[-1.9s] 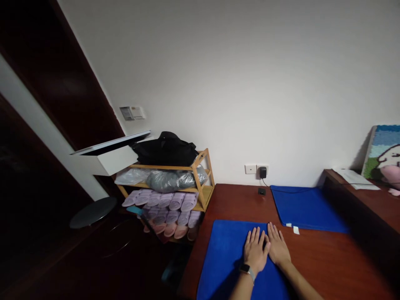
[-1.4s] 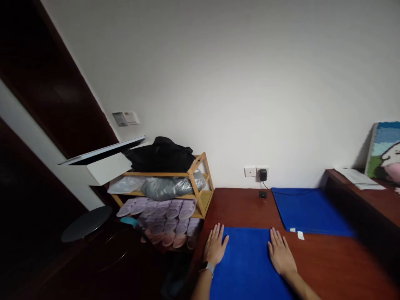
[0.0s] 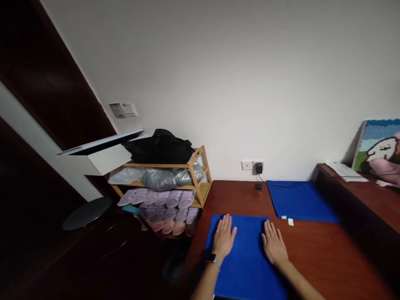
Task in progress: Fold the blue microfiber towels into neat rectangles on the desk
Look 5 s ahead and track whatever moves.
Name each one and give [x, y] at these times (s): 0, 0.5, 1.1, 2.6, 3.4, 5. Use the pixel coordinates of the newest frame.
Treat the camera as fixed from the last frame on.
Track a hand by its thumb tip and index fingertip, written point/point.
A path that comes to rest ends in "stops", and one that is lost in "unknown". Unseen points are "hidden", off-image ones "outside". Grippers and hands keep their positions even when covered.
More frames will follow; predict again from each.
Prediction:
stack of blue microfiber towels: [300, 200] [300, 200] [300, 200] [300, 200] [300, 200] [308, 219]
left hand: [235, 228]/[232, 215] [241, 241]/[237, 227] [235, 239]/[230, 225] [272, 264]/[270, 245] [226, 261]/[221, 242] [207, 267]/[206, 249]
right hand: [262, 233]/[264, 222] [264, 240]/[267, 229] [265, 242]/[268, 230] [269, 270]/[267, 252] [270, 281]/[269, 260] [301, 241]/[301, 227]

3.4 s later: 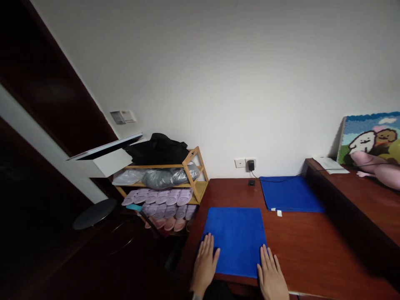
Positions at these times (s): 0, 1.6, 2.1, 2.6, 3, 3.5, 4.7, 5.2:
stack of blue microfiber towels: [289, 193] [297, 212] [308, 241] [310, 248] [307, 243] stops
left hand: [218, 250]/[214, 234] [203, 256]/[201, 241] [205, 257]/[202, 241] [205, 258]/[202, 242] [203, 259]/[201, 242] [249, 219]/[249, 210] [203, 227]/[199, 217] [207, 277]/[207, 253]
right hand: [257, 266]/[258, 249] [288, 231]/[289, 219] [301, 276]/[298, 257] [289, 265]/[287, 246] [246, 218]/[249, 208] [249, 222]/[249, 211] [248, 218]/[252, 209] [252, 274]/[245, 260]

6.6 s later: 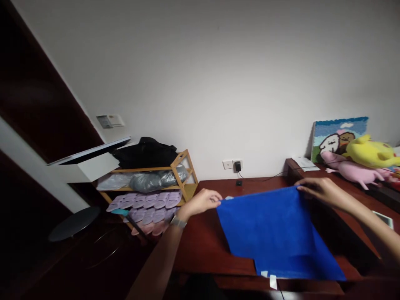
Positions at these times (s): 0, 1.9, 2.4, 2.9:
blue microfiber towel: [266, 223] [282, 212] [273, 191] [274, 192]
left hand: [222, 203]/[223, 201] [199, 246]/[202, 235] unknown
right hand: [297, 187]/[295, 186] [264, 216]/[267, 206] [264, 194]/[266, 188] [254, 204]/[254, 201]

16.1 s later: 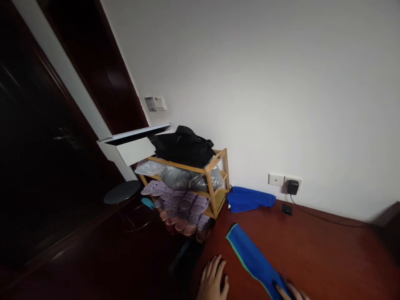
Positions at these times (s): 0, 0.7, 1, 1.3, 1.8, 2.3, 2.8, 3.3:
blue towel with green trim: hidden hidden hidden [279, 292] outside outside outside hidden
left hand: [221, 277]/[226, 260] [224, 273]/[228, 259] [224, 274]/[228, 260] [225, 276]/[229, 264] outside outside outside [141, 292]/[142, 266]

